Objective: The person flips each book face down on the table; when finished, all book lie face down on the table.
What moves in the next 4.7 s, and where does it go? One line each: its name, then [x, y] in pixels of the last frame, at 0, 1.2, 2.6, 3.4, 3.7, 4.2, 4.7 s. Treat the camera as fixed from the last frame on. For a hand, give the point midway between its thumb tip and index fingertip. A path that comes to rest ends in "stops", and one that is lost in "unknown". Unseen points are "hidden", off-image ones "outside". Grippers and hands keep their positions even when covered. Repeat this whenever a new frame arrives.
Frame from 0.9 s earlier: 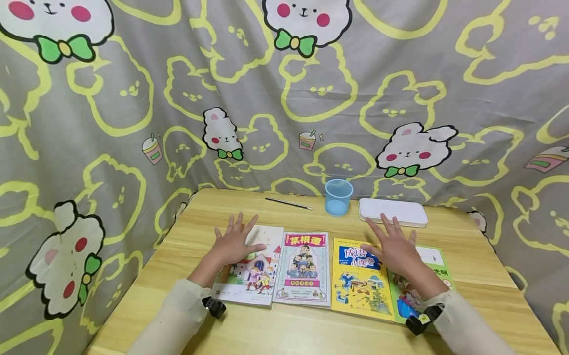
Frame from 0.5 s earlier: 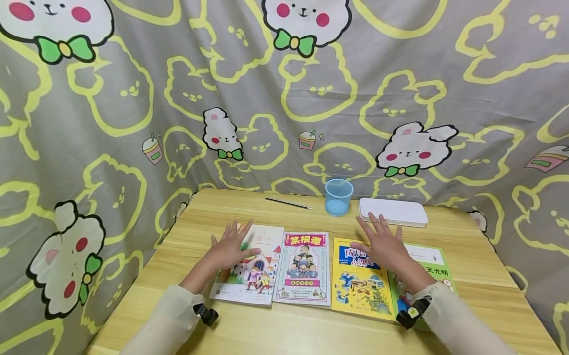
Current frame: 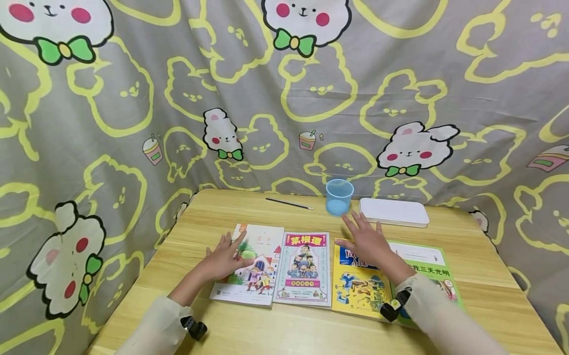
left hand: [248, 246] [231, 274] [226, 285] [225, 286] [224, 283] [223, 276] [222, 268]
right hand: [341, 229] [301, 227] [278, 235] stops

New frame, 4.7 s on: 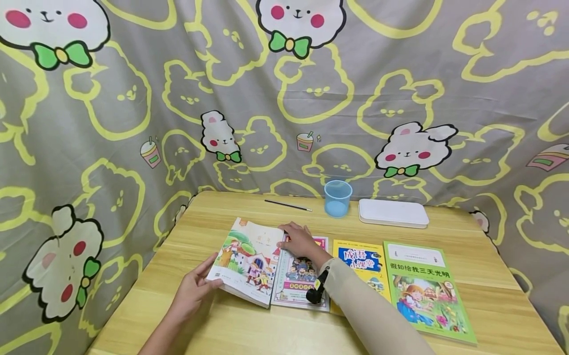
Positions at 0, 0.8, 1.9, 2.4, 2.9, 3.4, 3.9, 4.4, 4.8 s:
cream book with illustrated cover: [247, 261] [247, 256] [247, 255] [247, 254] [245, 253] [240, 248] [244, 246] [247, 251] [247, 255]
left hand: [220, 270] [220, 266] [228, 264] [231, 266] [235, 271] [238, 274] [246, 278] [254, 277] [257, 279]
right hand: [277, 236] [277, 236] [265, 224] [255, 210] [251, 206] [254, 207] [259, 211] [266, 215] [268, 219]

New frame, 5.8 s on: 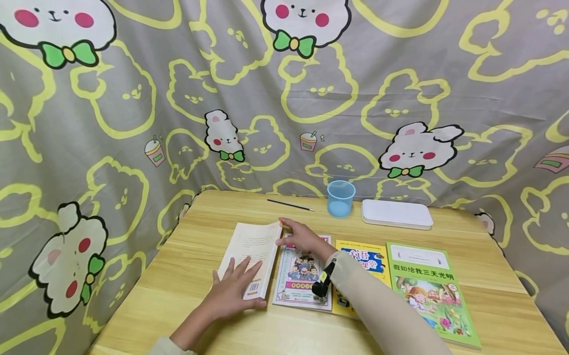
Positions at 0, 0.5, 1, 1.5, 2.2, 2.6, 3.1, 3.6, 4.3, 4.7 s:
right hand: [277, 230] [279, 234] [279, 237] [279, 238] [279, 238] [281, 237] [295, 237] [311, 239] [323, 243] [323, 245]

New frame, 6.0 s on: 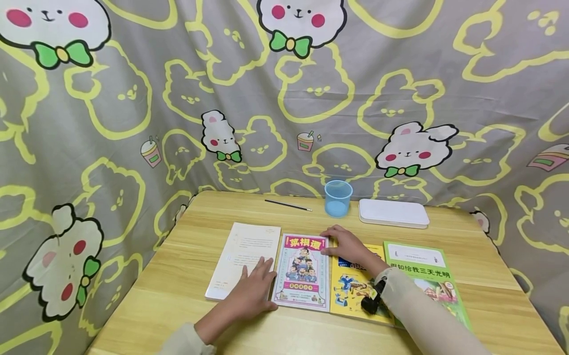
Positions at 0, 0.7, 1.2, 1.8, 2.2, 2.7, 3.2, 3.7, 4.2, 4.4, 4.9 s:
left hand: [277, 293] [278, 293] [279, 295] [279, 293] [280, 290] [292, 285] [278, 294] [280, 292] [284, 281] [285, 278] [287, 275]

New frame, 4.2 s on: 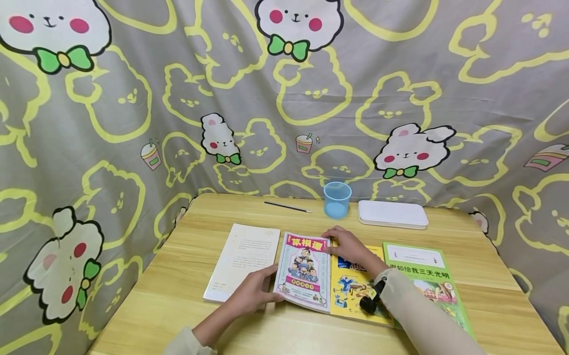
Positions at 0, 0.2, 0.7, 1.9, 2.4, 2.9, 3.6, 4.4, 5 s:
pale blue book with pink title: [304, 270] [305, 269] [306, 267] [307, 263] [302, 262] [298, 262] [289, 262] [299, 263] [300, 269]
left hand: [283, 282] [284, 279] [287, 277] [294, 275] [294, 273] [295, 275] [300, 279] [311, 283] [316, 288]
right hand: [323, 244] [323, 245] [323, 245] [318, 242] [308, 237] [304, 222] [302, 223] [313, 227] [318, 233]

